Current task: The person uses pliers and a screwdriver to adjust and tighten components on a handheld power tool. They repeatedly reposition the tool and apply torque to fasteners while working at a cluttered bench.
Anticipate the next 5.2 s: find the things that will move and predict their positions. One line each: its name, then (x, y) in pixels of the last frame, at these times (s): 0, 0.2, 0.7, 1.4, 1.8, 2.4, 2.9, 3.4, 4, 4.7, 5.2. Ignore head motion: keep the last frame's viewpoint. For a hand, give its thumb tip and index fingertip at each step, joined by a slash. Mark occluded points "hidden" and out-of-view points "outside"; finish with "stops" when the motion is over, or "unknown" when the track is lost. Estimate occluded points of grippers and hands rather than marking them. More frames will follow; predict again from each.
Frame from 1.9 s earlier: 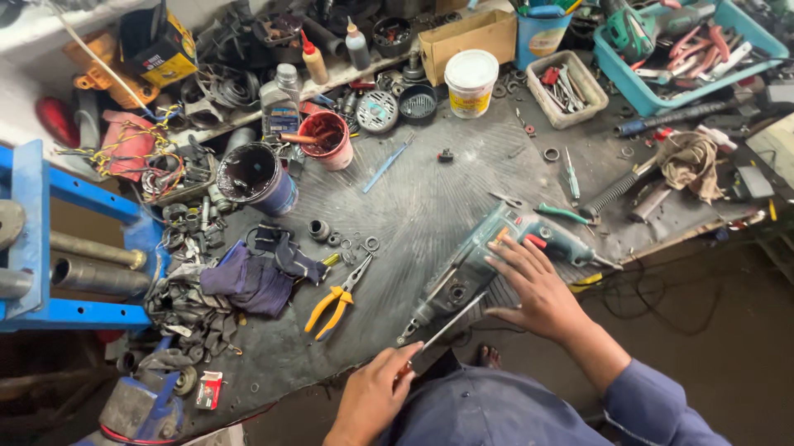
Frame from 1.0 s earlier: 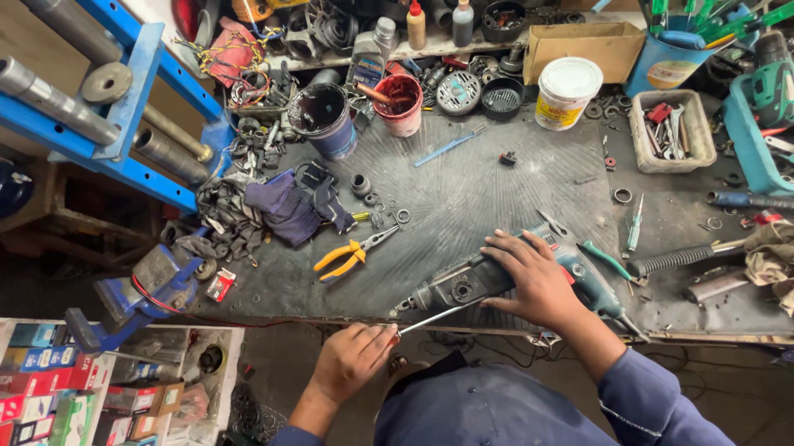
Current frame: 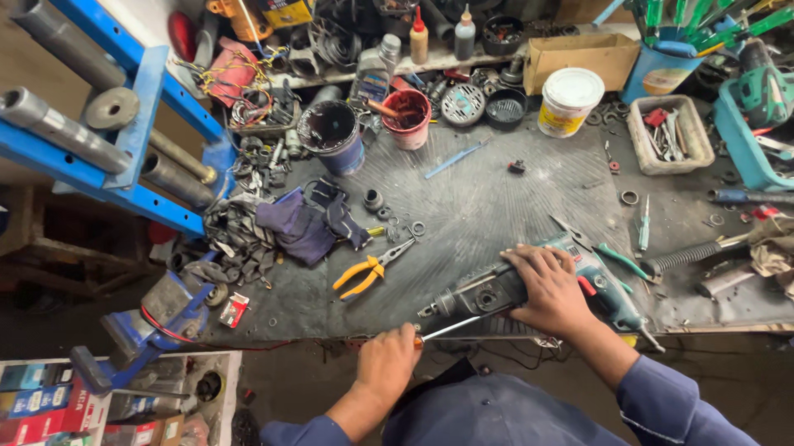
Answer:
long screwdriver with orange handle: (428, 336) (428, 334) (432, 342) (430, 332) (441, 339) (429, 325) (431, 331) (422, 353) (447, 352) (451, 344) (454, 340)
left hand: (422, 343)/(408, 335) (418, 334)/(407, 336) (418, 360)/(409, 363) (419, 340)/(415, 321) (428, 353)/(416, 355) (418, 340)/(409, 344) (425, 346)/(413, 351) (415, 349)/(407, 342) (425, 376)/(416, 360) (425, 367)/(424, 349) (433, 366)/(426, 348)
right hand: (504, 314)/(503, 253) (502, 315)/(501, 252) (502, 317)/(503, 258) (514, 314)/(507, 258) (510, 311)/(503, 256) (508, 307)/(501, 252) (505, 313)/(501, 257) (429, 362)/(423, 342) (445, 368)/(467, 342) (454, 314)/(444, 309) (460, 314)/(441, 306)

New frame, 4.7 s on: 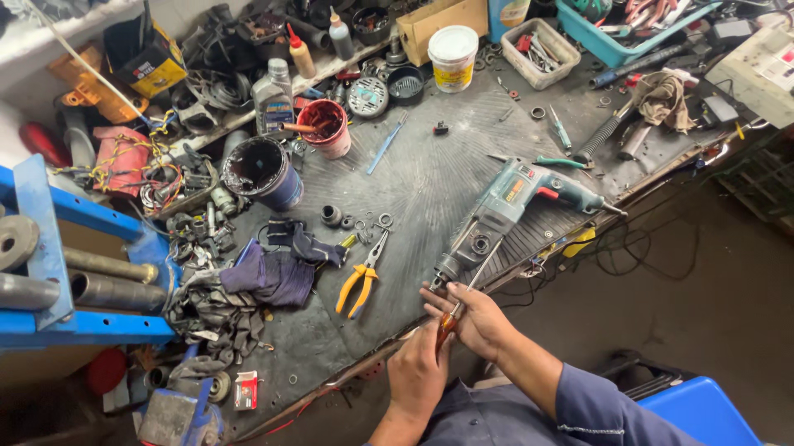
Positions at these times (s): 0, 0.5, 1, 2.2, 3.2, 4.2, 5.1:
left hand: (447, 339)/(438, 324) (453, 335)/(439, 323) (453, 337)/(437, 321) (440, 329)/(457, 342) (451, 343)/(452, 347) (442, 334)/(463, 347) (468, 323)/(459, 327)
right hand: (448, 278)/(438, 280) (453, 276)/(433, 279) (456, 279)/(434, 281) (448, 295)/(440, 292) (450, 316)/(443, 302) (461, 303)/(451, 299) (477, 274)/(466, 273)

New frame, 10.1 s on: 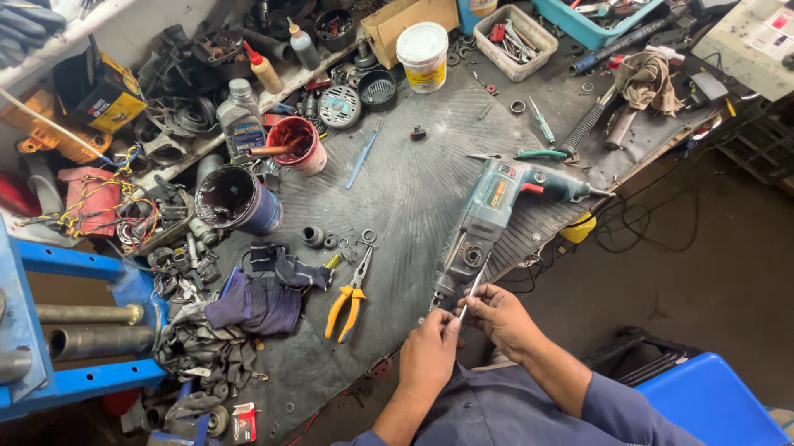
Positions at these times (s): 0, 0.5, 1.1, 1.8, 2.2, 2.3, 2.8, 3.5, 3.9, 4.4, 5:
long screwdriver with orange handle: (460, 317) (459, 316) (455, 315) (389, 316) (398, 297) (392, 301) (391, 301) (387, 301) (387, 301) (381, 294) (399, 312)
left hand: (459, 322)/(450, 326) (459, 322)/(448, 335) (455, 318)/(457, 332) (392, 330)/(391, 316) (408, 321)/(403, 293) (410, 321)/(403, 292) (419, 317)/(409, 300) (443, 292)/(412, 276) (448, 288)/(425, 279) (399, 334)/(372, 321) (408, 338)/(397, 322)
right hand: (462, 290)/(459, 286) (460, 296)/(457, 294) (490, 259)/(493, 253) (490, 270)/(493, 266) (430, 285)/(430, 270) (389, 269)/(386, 254) (468, 207)/(481, 195) (582, 201)/(581, 182) (595, 138)/(584, 125) (493, 250)/(466, 197) (500, 237)/(467, 196)

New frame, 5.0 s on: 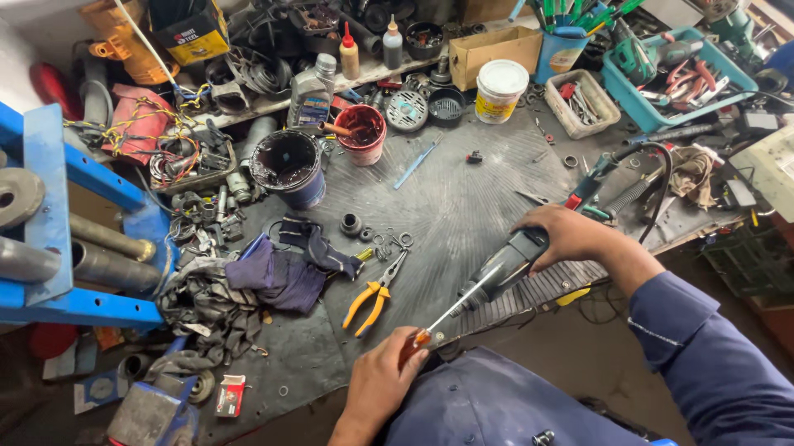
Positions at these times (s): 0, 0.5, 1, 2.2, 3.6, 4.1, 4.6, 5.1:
teal and black corded hammer drill: (543, 238) (533, 244) (531, 259) (540, 257) (533, 253) (534, 253) (534, 249) (539, 247)
long screwdriver with orange handle: (437, 322) (465, 310) (459, 323) (440, 315) (442, 316) (450, 315) (467, 313) (458, 311)
left hand: (423, 352)/(413, 333) (435, 339)/(426, 321) (428, 347)/(425, 360) (407, 340)/(401, 335) (413, 325)/(411, 345) (428, 333)/(411, 329) (444, 344)/(425, 333) (428, 337)/(411, 329)
right hand: (531, 277)/(507, 230) (526, 294)/(498, 229) (527, 302)/(490, 252) (491, 290)/(496, 250) (491, 322)/(464, 275) (492, 326)/(463, 286) (495, 321)/(469, 288) (494, 318)/(467, 283)

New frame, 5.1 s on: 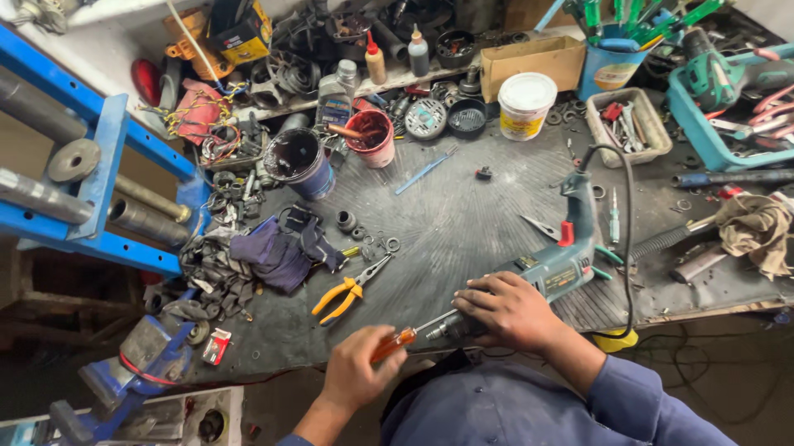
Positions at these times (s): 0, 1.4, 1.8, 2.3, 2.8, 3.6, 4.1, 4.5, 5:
long screwdriver with orange handle: (422, 327) (430, 330) (433, 329) (453, 347) (454, 343) stops
left hand: (402, 345)/(392, 334) (419, 331)/(414, 352) (411, 344)/(404, 334) (433, 350)/(440, 354) (430, 360)/(440, 355) (424, 351)/(433, 348) (423, 347)/(440, 363) (424, 362)/(425, 334) (425, 365)/(425, 340)
right hand: (479, 344)/(455, 302) (482, 345)/(460, 300) (481, 342)/(464, 292) (497, 349)/(481, 302) (502, 351)/(485, 300) (502, 348)/(483, 299) (501, 346)/(483, 300) (493, 349)/(484, 291) (512, 293)/(583, 264)

